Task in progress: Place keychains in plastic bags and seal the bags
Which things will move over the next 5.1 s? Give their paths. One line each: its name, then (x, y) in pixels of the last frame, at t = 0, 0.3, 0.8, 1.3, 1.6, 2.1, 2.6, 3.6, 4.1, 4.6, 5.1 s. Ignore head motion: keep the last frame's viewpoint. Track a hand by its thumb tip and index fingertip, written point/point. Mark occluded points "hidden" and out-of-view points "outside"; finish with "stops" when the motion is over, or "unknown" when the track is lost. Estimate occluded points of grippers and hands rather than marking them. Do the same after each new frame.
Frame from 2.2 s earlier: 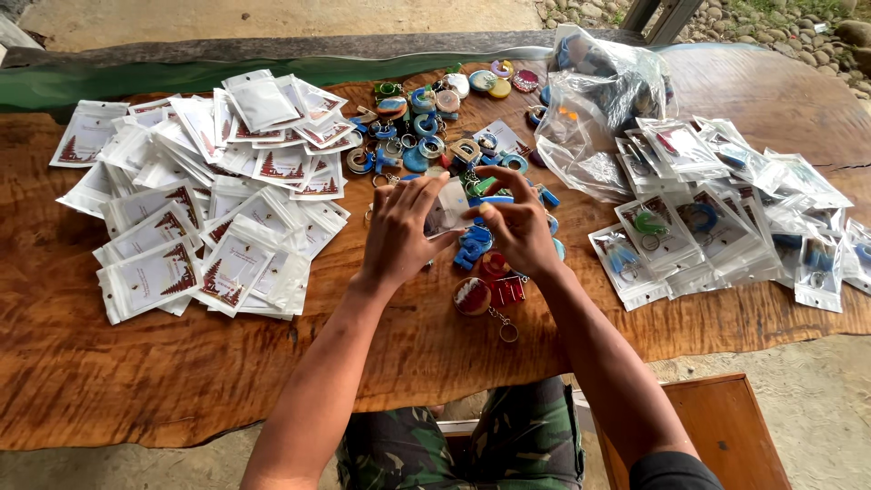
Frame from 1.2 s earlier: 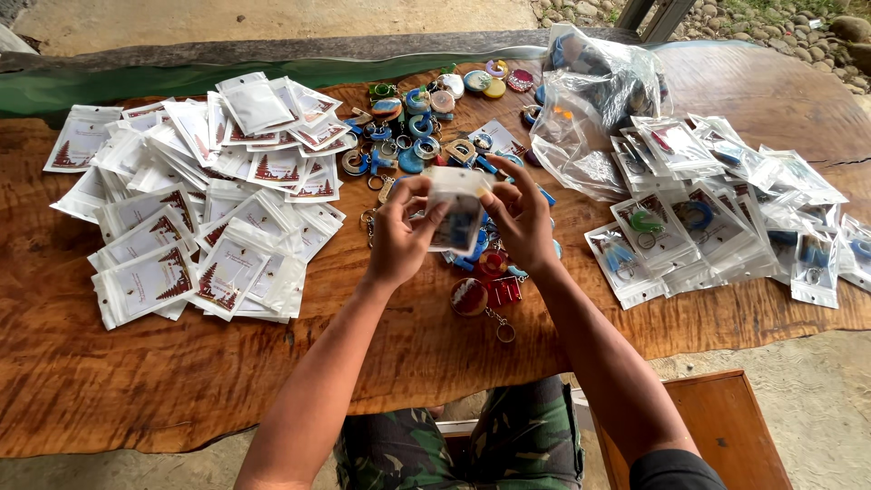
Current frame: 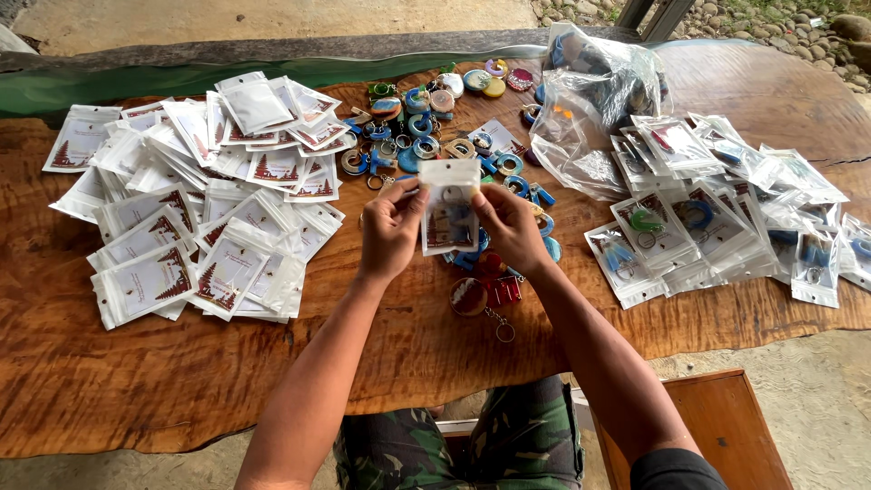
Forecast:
plastic bag with blue keychain: (449, 207) (455, 216) (459, 233) (459, 234) (455, 231) (453, 230) (440, 215) (459, 235) (562, 146) (589, 168) (592, 165)
plastic bag with green keychain: (653, 233) (653, 233) (653, 233) (653, 233) (653, 233) (653, 233) (653, 233) (653, 233) (653, 233) (676, 271) (674, 276)
left hand: (426, 190)/(435, 186) (445, 203)/(445, 199) (449, 208)/(447, 213) (437, 200)/(444, 212) (432, 198)/(440, 211) (427, 196)/(438, 208) (413, 185)/(426, 193) (461, 247)/(464, 202) (415, 186)/(393, 157) (419, 189)/(396, 158) (410, 185)/(417, 188)
right hand: (475, 190)/(459, 205) (468, 197)/(467, 214) (463, 207)/(467, 212) (462, 199)/(470, 220) (469, 189)/(468, 220) (473, 189)/(469, 226) (456, 205)/(453, 214) (473, 216)/(471, 185) (582, 156)/(606, 134) (595, 183)/(613, 179) (575, 172)/(584, 169)

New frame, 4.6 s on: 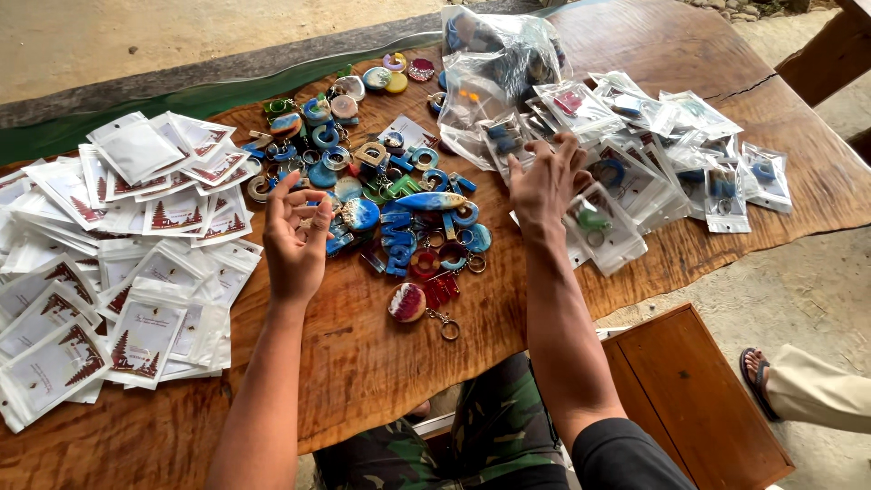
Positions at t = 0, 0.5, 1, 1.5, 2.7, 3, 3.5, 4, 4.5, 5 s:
plastic bag with printed card: (146, 335) (146, 335) (146, 335) (146, 335) (151, 303) (304, 249) (385, 223) (353, 205) (359, 201) (360, 201)
left hand: (325, 204)/(296, 176) (316, 201)/(327, 202) (336, 213)/(338, 203) (343, 211)/(342, 210) (345, 219)/(332, 216) (342, 211)/(333, 212) (360, 221)/(350, 204) (353, 209)/(346, 191) (352, 209)/(346, 188) (340, 206)/(349, 192)
right hand: (512, 159)/(528, 151) (486, 153)/(494, 148) (410, 196)/(407, 186) (367, 195)/(361, 187) (165, 274)/(172, 234) (300, 213)/(311, 186) (382, 181)/(371, 175) (374, 188)/(374, 151) (381, 179)/(377, 180) (389, 173)/(380, 180)

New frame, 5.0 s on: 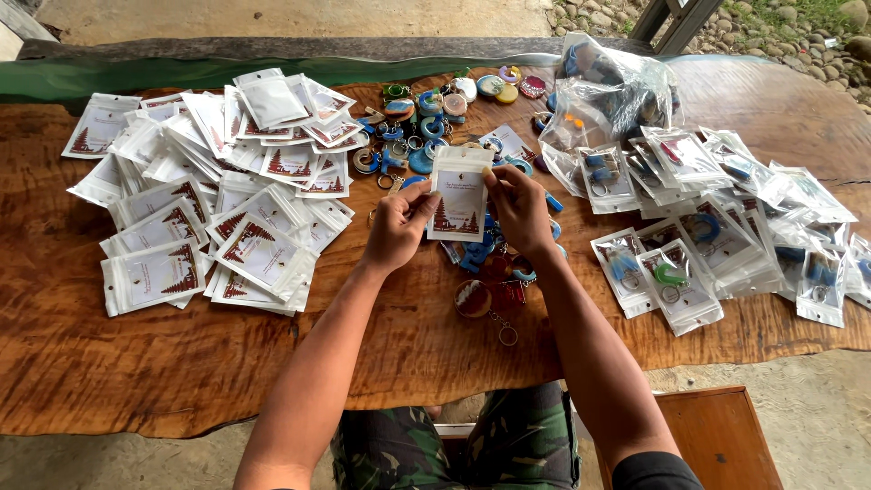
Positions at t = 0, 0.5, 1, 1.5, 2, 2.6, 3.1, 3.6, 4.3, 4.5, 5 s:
plastic bag with printed card: (459, 195) (455, 195) (454, 188) (449, 185) (434, 204) (430, 209) (429, 211) (428, 211) (425, 210) stops
left hand: (438, 194)/(448, 183) (434, 190)/(439, 174) (436, 195)/(423, 159) (418, 184)/(411, 166) (487, 238)/(476, 172) (476, 244)/(471, 179) (475, 232)/(465, 182) (472, 233)/(465, 182) (476, 231)/(458, 177) (470, 232)/(453, 175) (470, 227)/(450, 174)
right hand: (490, 176)/(478, 180) (482, 182)/(489, 151) (491, 172)/(495, 165) (481, 183)/(483, 185) (470, 205)/(474, 203) (473, 209)/(476, 209) (467, 211)/(470, 209) (465, 212)/(470, 212) (461, 214)/(456, 203) (471, 199)/(459, 203) (471, 199)/(463, 211)

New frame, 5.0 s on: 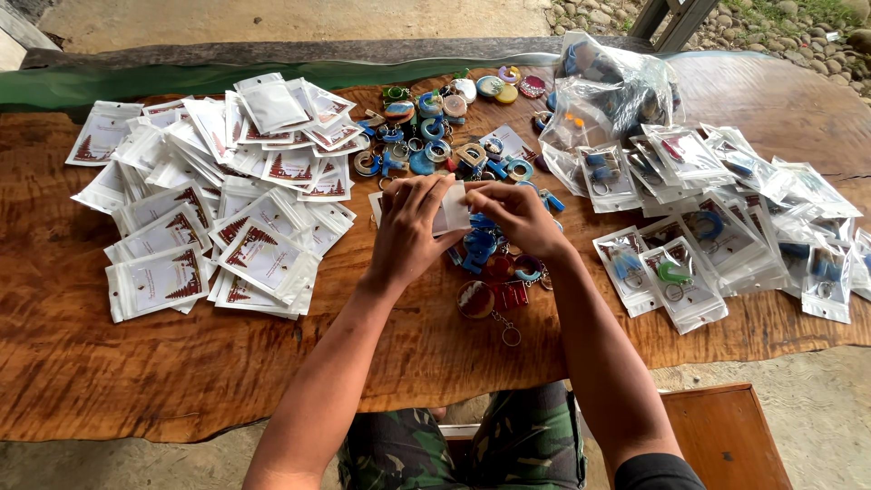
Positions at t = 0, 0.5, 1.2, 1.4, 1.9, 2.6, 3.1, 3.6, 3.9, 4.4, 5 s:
plastic bag with printed card: (422, 210) (431, 212) (411, 191) (408, 190) (397, 182) (393, 180) (398, 181) (408, 188) (414, 192) (422, 199) (423, 197)
blue resin keychain: hidden hidden hidden hidden hidden (425, 235) (436, 243) (485, 191) (498, 180) stops
round red and white keychain: (475, 298) (475, 298) (475, 298) (473, 296) (477, 245) hidden hidden (481, 244) stops
left hand: (472, 228)/(450, 176) (477, 237)/(456, 176) (443, 213)/(424, 163) (441, 210)/(420, 160) (433, 198)/(403, 152) (428, 193)/(394, 148) (435, 197)/(402, 150) (441, 203)/(414, 156) (448, 210)/(424, 160) (459, 223)/(441, 171) (458, 221)/(439, 169)
right hand: (472, 200)/(464, 212) (462, 210)/(450, 215) (479, 291)/(470, 255) (482, 337)/(453, 288) (475, 273)/(462, 239) (424, 254)/(418, 236) (429, 265)/(434, 230) (475, 198)/(485, 179) (492, 186)/(510, 175) (490, 191)/(496, 175) (498, 180)/(498, 167)

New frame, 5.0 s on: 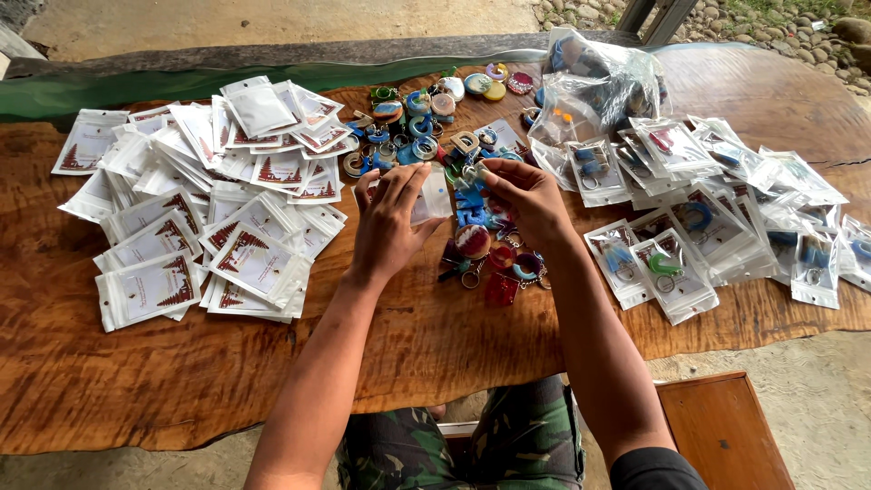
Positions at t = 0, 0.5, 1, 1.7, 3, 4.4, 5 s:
blue resin keychain: (485, 174) (477, 190) (486, 176) (501, 184) (442, 193) (430, 216) (423, 205)
left hand: (448, 219)/(427, 168) (443, 217)/(423, 165) (444, 217)/(425, 167) (444, 218)/(423, 166) (446, 217)/(418, 164) (456, 239)/(441, 182) (452, 222)/(426, 168)
right hand: (486, 177)/(487, 164) (468, 206)/(470, 187) (481, 183)/(479, 169) (476, 184)/(482, 173) (454, 195)/(463, 186) (452, 213)/(456, 198) (453, 200)/(440, 208)

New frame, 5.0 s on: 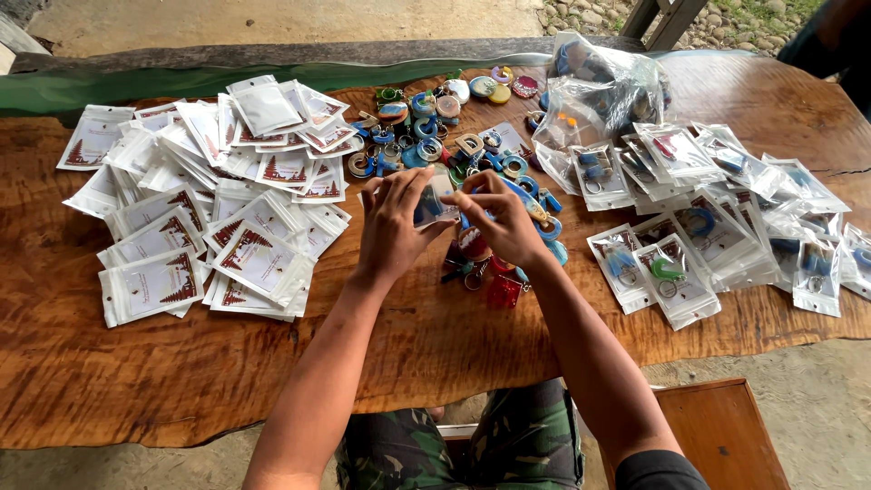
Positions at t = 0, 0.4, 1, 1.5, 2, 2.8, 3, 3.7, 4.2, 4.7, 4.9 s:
plastic bag with printed card: (418, 201) (419, 203) (423, 209) (422, 210) (425, 213) (431, 217) (426, 209) (447, 202) (439, 195) (442, 221) (440, 221)
blue resin keychain: (429, 206) (430, 207) (432, 214) (430, 219) (432, 223) hidden hidden (444, 214) (446, 209) (441, 236) (441, 237)
left hand: (456, 223)/(432, 169) (460, 225)/(438, 173) (461, 232)/(446, 181) (468, 237)/(448, 183) (465, 237)/(449, 185) (471, 239)/(464, 194) (468, 232)/(452, 182) (463, 221)/(432, 193) (434, 191)/(436, 190) (438, 200)/(435, 218) (440, 195)/(435, 203)
right hand: (459, 201)/(445, 209) (469, 194)/(440, 209) (455, 202)/(441, 212) (452, 210)/(457, 240) (460, 204)/(442, 227) (445, 222)/(458, 254) (442, 224)/(441, 231) (476, 185)/(474, 162) (468, 193)/(462, 192) (448, 205)/(458, 217) (445, 200)/(446, 203)

